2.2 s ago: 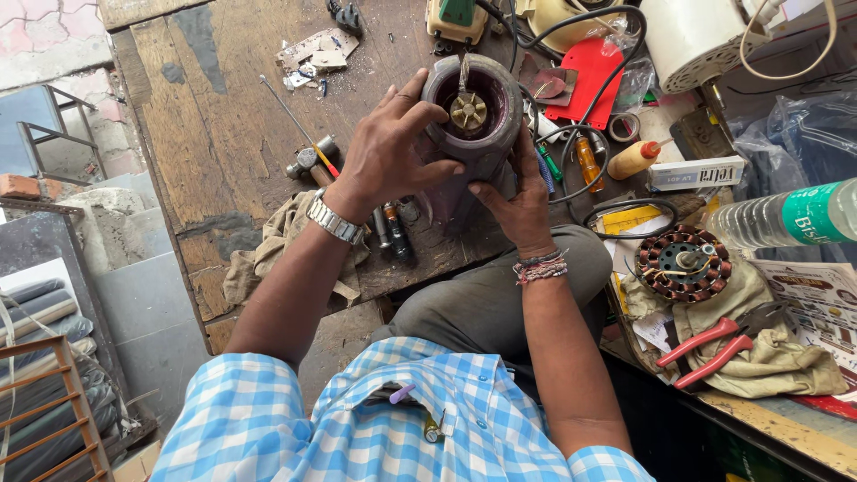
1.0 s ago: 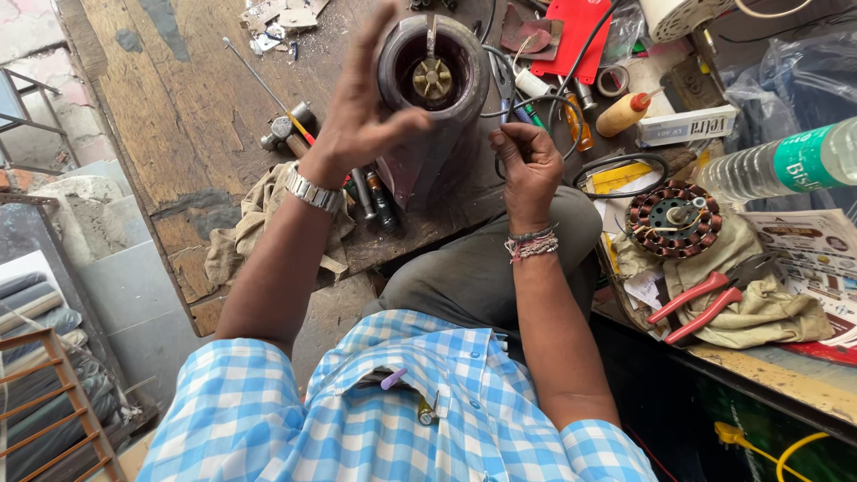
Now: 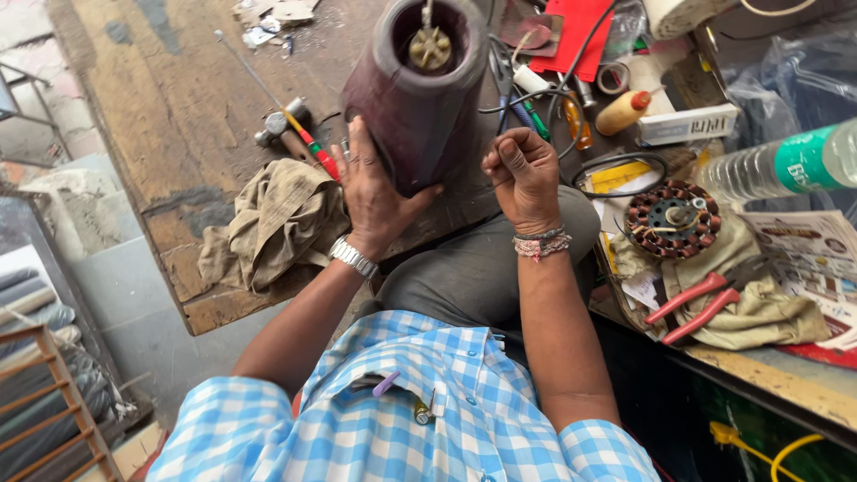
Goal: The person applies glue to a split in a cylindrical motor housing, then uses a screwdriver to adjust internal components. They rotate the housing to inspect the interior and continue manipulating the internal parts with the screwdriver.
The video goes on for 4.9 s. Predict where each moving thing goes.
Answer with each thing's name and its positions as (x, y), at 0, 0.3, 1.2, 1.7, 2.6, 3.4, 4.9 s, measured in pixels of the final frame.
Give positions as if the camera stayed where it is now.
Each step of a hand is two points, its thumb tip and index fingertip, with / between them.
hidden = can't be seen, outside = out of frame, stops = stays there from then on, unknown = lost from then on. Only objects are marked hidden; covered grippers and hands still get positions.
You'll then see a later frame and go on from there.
maroon motor housing: (416, 91) (410, 78) (418, 60) (418, 60) (418, 53) (406, 43) (410, 54)
long red-handled screwdriver: (288, 115) (288, 115) (288, 126) (366, 157) (521, 23) (484, 73) (464, 105)
left hand: (435, 191)/(355, 124) (439, 176)/(349, 109) (328, 148)/(292, 120) (373, 174)/(342, 128) (463, 78)/outside (442, 64)/outside (437, 95)/(407, 5)
right hand: (510, 146)/(503, 143) (490, 145)/(487, 142) (429, 185)/(434, 186) (402, 216)/(409, 161) (598, 65)/(574, 33) (530, 127)/(520, 86) (538, 158)/(514, 116)

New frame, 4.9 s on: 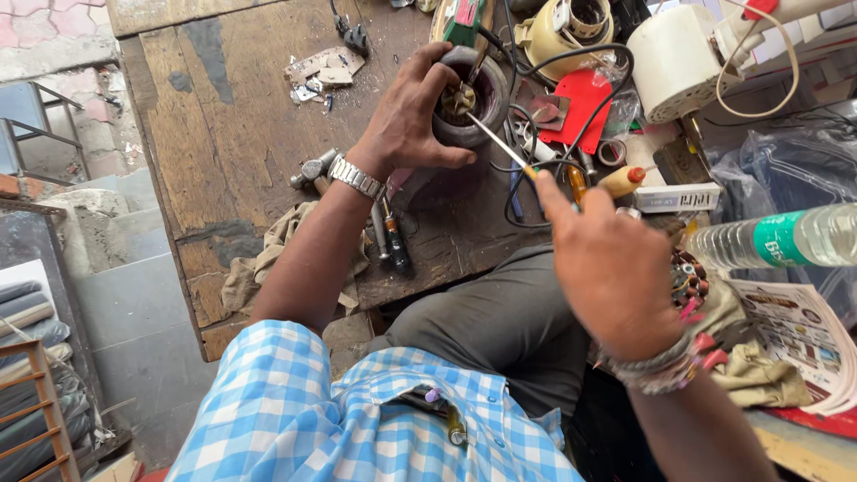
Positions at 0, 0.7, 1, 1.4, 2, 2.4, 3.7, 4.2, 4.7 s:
maroon motor housing: (453, 118) (449, 118) (450, 121) (442, 127) (447, 127) (437, 129) (449, 129) (446, 121) (446, 121)
long red-handled screwdriver: (530, 173) (529, 169) (532, 191) (530, 177) (518, 190) (516, 191) (541, 221) (535, 236) (540, 233)
left hand: (472, 153)/(454, 79) (471, 150)/(448, 78) (470, 159)/(443, 89) (469, 152)/(442, 91) (470, 156)/(459, 84) (471, 162)/(459, 83) (496, 164)/(409, 87) (476, 157)/(430, 35) (494, 116)/(433, 12)
right hand: (567, 217)/(547, 179) (562, 216)/(547, 183) (554, 233)/(537, 197) (562, 206)/(558, 192) (543, 229)/(528, 195) (545, 240)/(536, 208) (556, 252)/(552, 239) (528, 265)/(535, 244) (532, 266)/(538, 245)

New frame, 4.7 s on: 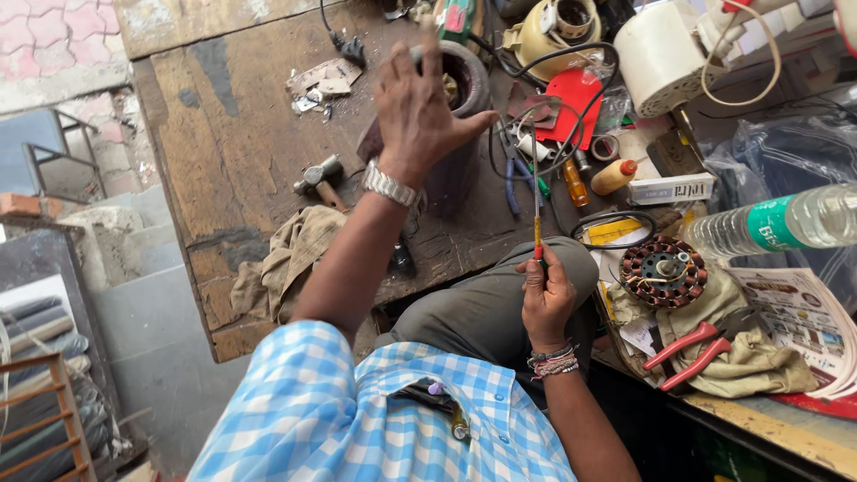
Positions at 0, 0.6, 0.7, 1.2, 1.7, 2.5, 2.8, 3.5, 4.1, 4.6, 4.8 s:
long red-handled screwdriver: (537, 230) (543, 201) (537, 188) (510, 130) (491, 191) (521, 106) (514, 134) (534, 154) (512, 173) (513, 131) (519, 151)
left hand: (488, 118)/(427, 21) (480, 31)/(487, 58) (485, 26)/(488, 55) (469, 68)/(489, 53) (459, 78)/(482, 60) (453, 60)/(488, 50) (454, 63)/(486, 52) (460, 66)/(484, 49) (447, 77)/(485, 64) (474, 37)/(474, 52) (475, 29)/(473, 56)
right hand: (529, 262)/(535, 243) (547, 241)/(554, 210) (553, 227)/(554, 196) (537, 157)/(530, 144) (512, 251)/(504, 209) (553, 128)/(530, 110) (538, 170)/(530, 147) (564, 200)/(549, 162) (525, 222)/(518, 189) (539, 162)/(527, 138) (534, 180)/(527, 151)

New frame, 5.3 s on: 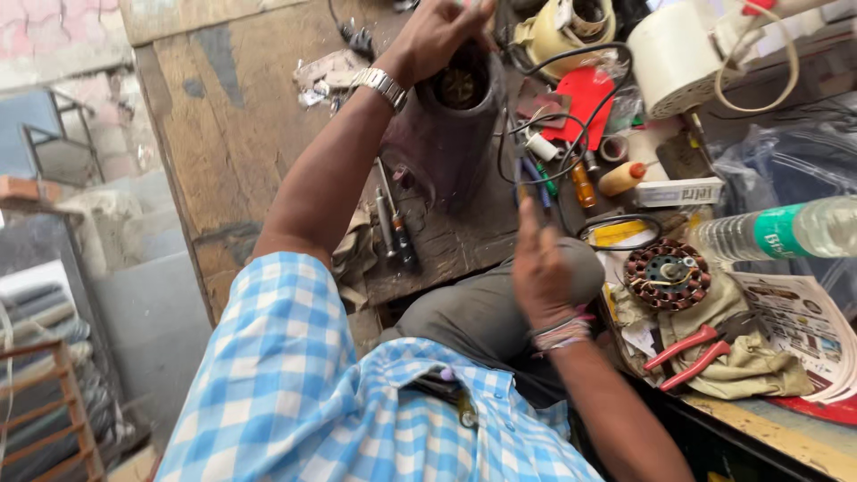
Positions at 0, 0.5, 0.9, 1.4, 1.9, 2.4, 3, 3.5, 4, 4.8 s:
maroon motor housing: (446, 123) (452, 123) (454, 128) (451, 126) (439, 162) (446, 155) (446, 146) stops
long red-handled screwdriver: (522, 194) (540, 224) (546, 231) (542, 228) (548, 227) (553, 213) (603, 33) hidden hidden (534, 29)
left hand: (485, 12)/(485, 43) (448, 55)/(422, 28) (497, 138)/(414, 72) (475, 136)/(419, 40) (449, 197)/(410, 103) (459, 187)/(422, 89) (489, 173)/(438, 54) (490, 172)/(442, 59) (490, 171)/(441, 60) (492, 175)/(432, 55)
right hand: (525, 231)/(526, 192) (529, 258)/(547, 233) (531, 264)/(550, 240) (530, 262)/(548, 239) (536, 261)/(553, 237) (540, 249)/(560, 233) (666, 35)/(707, 23) unknown

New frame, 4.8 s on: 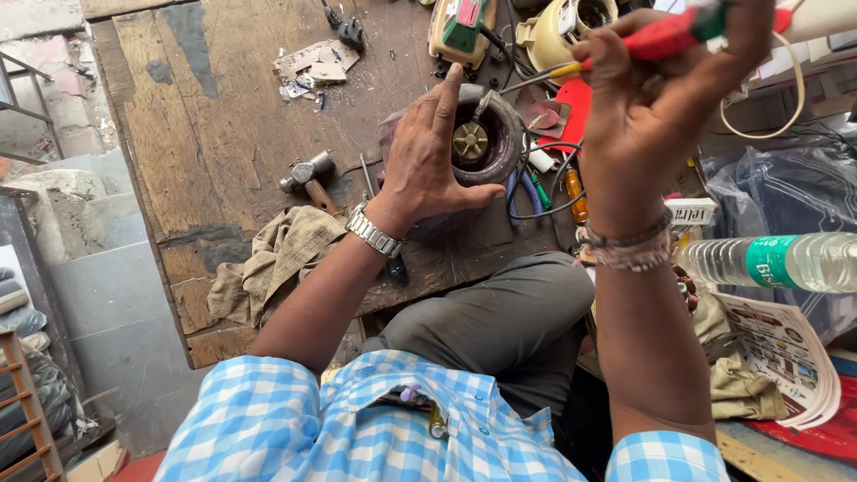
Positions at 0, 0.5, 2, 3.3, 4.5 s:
maroon motor housing: (458, 155) (458, 156) (456, 159) (457, 162) (480, 159)
long red-handled screwdriver: (576, 67) (584, 82) (551, 104) (618, 214) (540, 246)
left hand: (504, 194)/(451, 69) (504, 195)/(449, 71) (502, 196)/(448, 72) (506, 203)/(455, 84) (505, 198)/(468, 81)
right hand: (599, 47)/outside (625, 63)/(794, 23) (572, 98)/(690, 71) (647, 234)/(681, 223) (661, 151)/(658, 143)

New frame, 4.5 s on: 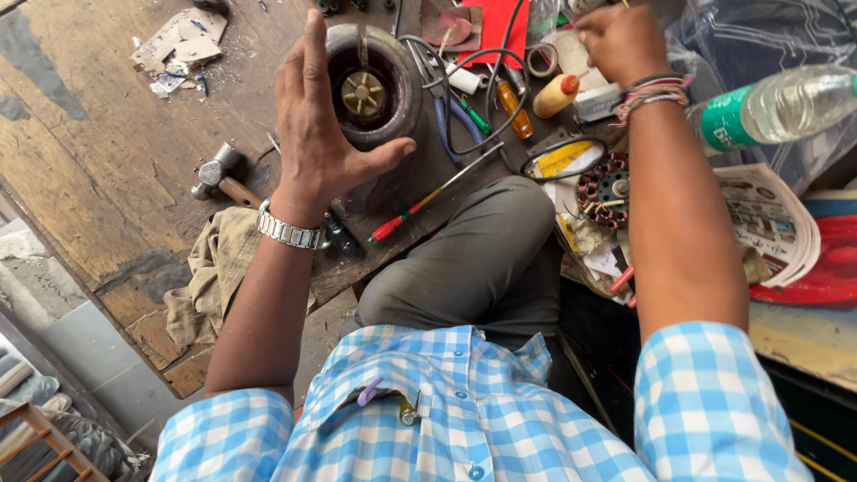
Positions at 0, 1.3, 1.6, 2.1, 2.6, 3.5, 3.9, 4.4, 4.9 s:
maroon motor housing: (364, 114) (357, 118) (347, 125) (347, 125) (347, 125) (342, 116) stops
small green folding knife: hidden (526, 29) (425, 173) (406, 188) (420, 247) (390, 19) (384, 18) (388, 24) (375, 44)
left hand: (412, 147)/(306, 28) (414, 146)/(326, 28) (418, 187)/(407, 165) (400, 204)/(391, 191) (408, 250)/(428, 255) (405, 148)/(304, 40) (412, 145)/(315, 44) stops
right hand: (586, 33)/(582, 25) (552, 46)/(554, 31) (438, 181)/(426, 164) (415, 212)/(415, 208) (445, 207)/(426, 191) (415, 8)/outside (404, 7)/outside (400, 2)/(392, 5) (374, 27)/(375, 32)

